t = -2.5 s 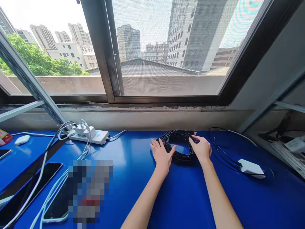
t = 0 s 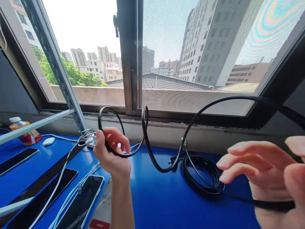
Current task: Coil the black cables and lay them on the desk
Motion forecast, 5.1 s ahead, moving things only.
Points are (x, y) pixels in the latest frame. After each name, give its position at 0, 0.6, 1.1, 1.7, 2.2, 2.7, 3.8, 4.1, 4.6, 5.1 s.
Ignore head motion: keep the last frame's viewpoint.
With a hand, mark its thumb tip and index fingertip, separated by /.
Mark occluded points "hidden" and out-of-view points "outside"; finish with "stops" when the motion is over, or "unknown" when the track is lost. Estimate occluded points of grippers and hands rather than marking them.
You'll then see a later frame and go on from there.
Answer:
black HDMI cable: (160, 153) (179, 144) (179, 146) (179, 151) (194, 149) (194, 147) (195, 130) (182, 127) (177, 135) (179, 135)
left hand: (99, 124)/(121, 137) (154, 134)/(165, 138) (185, 178)/(192, 182) (158, 127)/(152, 147) (174, 135)/(174, 145) (180, 131)/(181, 146) unknown
right hand: (274, 159)/(255, 152) (188, 134)/(187, 122) (174, 141)/(173, 125) (189, 140)/(196, 124) (201, 132)/(201, 121) (197, 136)/(196, 121) (203, 128)/(201, 120) (193, 122)/(205, 111) (187, 125)/(193, 114) (189, 125)/(195, 115)

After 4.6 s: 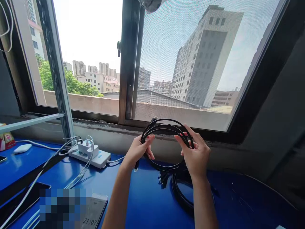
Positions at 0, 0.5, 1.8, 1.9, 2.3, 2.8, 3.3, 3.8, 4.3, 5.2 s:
black HDMI cable: (166, 144) (172, 149) (159, 167) (158, 175) (150, 176) (138, 178) (138, 181) (141, 183) stops
left hand: (159, 134)/(151, 144) (147, 123)/(147, 142) (162, 133)/(150, 150) (164, 137)/(150, 153) (158, 138)/(146, 151) (141, 154)/(136, 161) (139, 156)/(138, 155) (155, 189)/(158, 183) (160, 185)/(159, 185) (162, 188)/(159, 181)
right hand: (175, 134)/(180, 125) (176, 133)/(182, 126) (166, 141)/(163, 129) (161, 146)/(157, 132) (152, 144)/(153, 145) (143, 156)/(146, 153) (143, 164)/(144, 161) (165, 155)/(166, 151) (186, 167)/(186, 165) (188, 165)/(188, 165)

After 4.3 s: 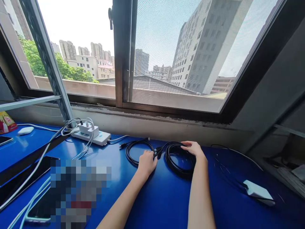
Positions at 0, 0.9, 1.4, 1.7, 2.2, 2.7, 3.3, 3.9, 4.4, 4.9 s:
black HDMI cable: (181, 157) (181, 158) (182, 158) (185, 154) (199, 131) (170, 121) (141, 110) (164, 98) (165, 107) (160, 95)
left hand: (154, 157)/(154, 158) (156, 159)/(154, 155) (156, 159)/(154, 155) (157, 157)/(153, 155) (171, 144)/(176, 146) (158, 99)/(160, 116) (165, 98)/(168, 112) (151, 102)/(156, 102) (131, 97)/(135, 107) (81, 99)/(90, 108)
right hand: (179, 144)/(179, 143) (180, 142)/(180, 142) (179, 142)/(179, 143) (191, 139)/(186, 136) (217, 116)/(220, 113) (178, 118)/(177, 117) (155, 123)/(157, 135) (200, 101)/(187, 105) (237, 96)/(224, 99) (240, 101)/(231, 101)

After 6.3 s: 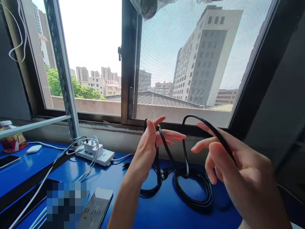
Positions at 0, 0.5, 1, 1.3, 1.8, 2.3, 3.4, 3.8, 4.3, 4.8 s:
black HDMI cable: (183, 146) (161, 153) (183, 151) (187, 155) (171, 145) (168, 156) (193, 152) (190, 134) (164, 139) (158, 143)
left hand: (151, 115)/(174, 120) (159, 122)/(160, 115) (157, 129)/(162, 123) (174, 136)/(166, 121) (154, 125)/(144, 144) (143, 128)/(142, 145) (186, 149)/(187, 184) (179, 138)/(180, 144) (153, 127)/(155, 131) (160, 128)/(156, 131)
right hand: (201, 140)/(191, 125) (161, 158)/(158, 133) (189, 132)/(187, 128) (185, 138)/(184, 128) (178, 141)/(182, 121) (184, 152)/(180, 118) (197, 133)/(192, 126) (205, 128)/(204, 124) (164, 132)/(171, 120) (174, 126)/(167, 125)

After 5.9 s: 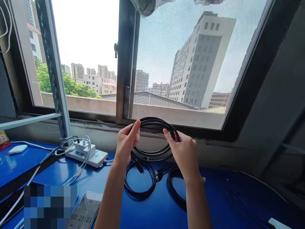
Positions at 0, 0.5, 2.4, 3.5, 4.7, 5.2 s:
black HDMI cable: (152, 137) (155, 139) (139, 175) stops
black cable with wide DVI plug: (183, 186) (183, 186) (183, 186) (182, 185) (148, 190) (102, 160)
right hand: (163, 129)/(166, 142) (165, 129)/(161, 146) (147, 162)/(149, 161) (178, 169)/(173, 163) (175, 146)/(173, 146) unknown

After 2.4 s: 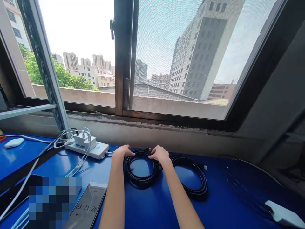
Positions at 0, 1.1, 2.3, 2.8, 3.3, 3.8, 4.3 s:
black cable with wide DVI plug: (188, 176) (186, 174) (189, 171) (150, 142) (152, 137) (160, 145) hidden
right hand: (148, 153)/(151, 152) (180, 159)/(175, 154) (184, 135)/(180, 136) unknown

